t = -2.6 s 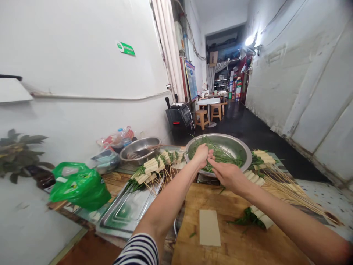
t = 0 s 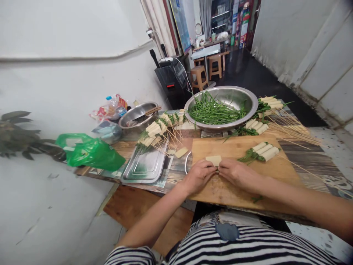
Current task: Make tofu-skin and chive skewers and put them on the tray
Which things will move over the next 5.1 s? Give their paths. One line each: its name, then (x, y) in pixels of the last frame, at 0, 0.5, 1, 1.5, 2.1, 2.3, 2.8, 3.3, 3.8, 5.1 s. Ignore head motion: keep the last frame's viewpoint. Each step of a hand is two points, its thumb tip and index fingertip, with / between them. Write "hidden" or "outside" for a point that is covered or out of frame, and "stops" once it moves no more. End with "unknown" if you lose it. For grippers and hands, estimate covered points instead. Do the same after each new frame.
left hand: (217, 172)/(218, 172) (216, 169)/(219, 170) (215, 167)/(217, 170) (216, 172)/(215, 169) (217, 168)/(214, 170) (215, 168)/(213, 171) (214, 168)/(213, 167) (212, 166)/(212, 167) (212, 165)/(212, 166) (211, 162)/(213, 160)
right hand: (219, 170)/(223, 176) (218, 167)/(219, 170) (221, 172)/(216, 171) (216, 168)/(222, 173) (217, 168)/(219, 169) (218, 169)/(219, 170) (216, 166)/(217, 169) (217, 164)/(220, 168) (216, 164)/(218, 166) (213, 158)/(218, 162)

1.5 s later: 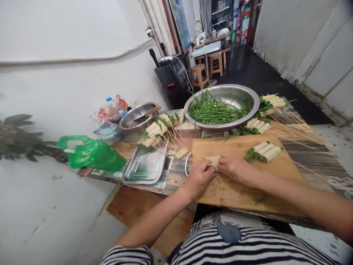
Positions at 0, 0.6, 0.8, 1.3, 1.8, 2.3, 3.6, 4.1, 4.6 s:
rectangular tofu-skin sheet: (213, 162) (214, 161) (214, 161) (213, 161) (213, 161) (212, 161) (212, 159) (213, 154) (216, 154)
left hand: (217, 173)/(215, 170) (217, 169)/(214, 171) (216, 169)/(213, 172) (214, 169)/(214, 168) (213, 167)/(212, 168) (213, 166)/(213, 167) (212, 163)/(214, 160) (212, 159)/(214, 154) (214, 157)/(215, 156)
right hand: (216, 169)/(222, 174) (218, 169)/(219, 170) (218, 170)/(219, 171) (217, 167)/(218, 170) (218, 165)/(220, 169) (216, 165)/(219, 167) (213, 159)/(219, 163) (215, 154)/(218, 159) (288, 161)/(283, 154)

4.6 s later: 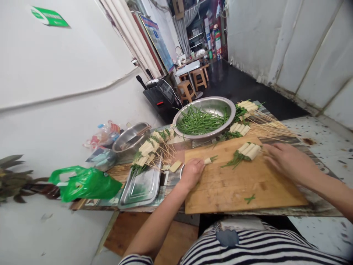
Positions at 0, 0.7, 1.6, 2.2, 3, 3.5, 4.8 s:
rectangular tofu-skin sheet: (207, 161) (208, 161) (207, 162) (207, 162) (207, 162) (225, 156) (224, 157)
skewer of tofu-skin chive rolls: (249, 151) (222, 178) (218, 176) (216, 174) (213, 168) (229, 163) (229, 165)
left hand: (204, 165)/(206, 163) (206, 166)/(206, 167) (205, 166)/(207, 169) (206, 165)/(209, 168) (213, 174)/(208, 165) (229, 168)/(224, 157) (228, 171)/(220, 153)
right hand: (268, 157)/(263, 151) (251, 184)/(238, 182) (241, 187)/(231, 181) (236, 184)/(227, 182) (228, 177)/(223, 174) (267, 150)/(264, 153) unknown

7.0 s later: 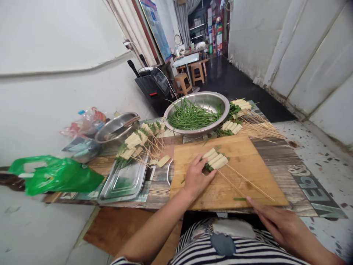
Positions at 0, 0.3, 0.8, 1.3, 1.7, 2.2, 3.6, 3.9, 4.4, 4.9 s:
thin bamboo skewer: (234, 186) (233, 186) (232, 185) (230, 182) (227, 181) (225, 180) (220, 173) (218, 171) (223, 174) (231, 173)
left hand: (214, 170)/(211, 159) (214, 171)/(210, 159) (215, 170)/(211, 160) (214, 170)/(211, 159) (214, 169)/(211, 160) (214, 169)/(211, 161) (214, 168)/(212, 162) (214, 168)/(211, 161) (207, 170)/(201, 155) (181, 194)/(181, 182)
right hand: (261, 213)/(246, 199) (261, 212)/(244, 199) (253, 207)/(238, 192) (248, 202)/(238, 190) (245, 198)/(235, 188) (239, 195)/(229, 184) (229, 183)/(220, 175) (226, 179)/(219, 171) (227, 178)/(229, 172) (241, 178)/(244, 184)

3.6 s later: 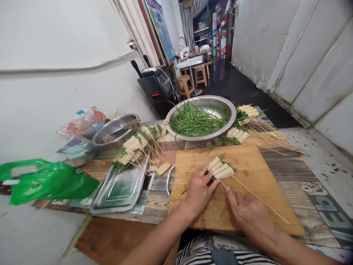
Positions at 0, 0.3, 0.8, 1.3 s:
thin bamboo skewer: (225, 187) (223, 185) (228, 188) (237, 187)
left hand: (218, 181)/(216, 173) (218, 181)/(216, 173) (211, 183)/(205, 165) (181, 208)/(181, 195)
right hand: (235, 199)/(225, 189) (232, 194)/(224, 185) (233, 192)/(235, 186) (248, 194)/(251, 200)

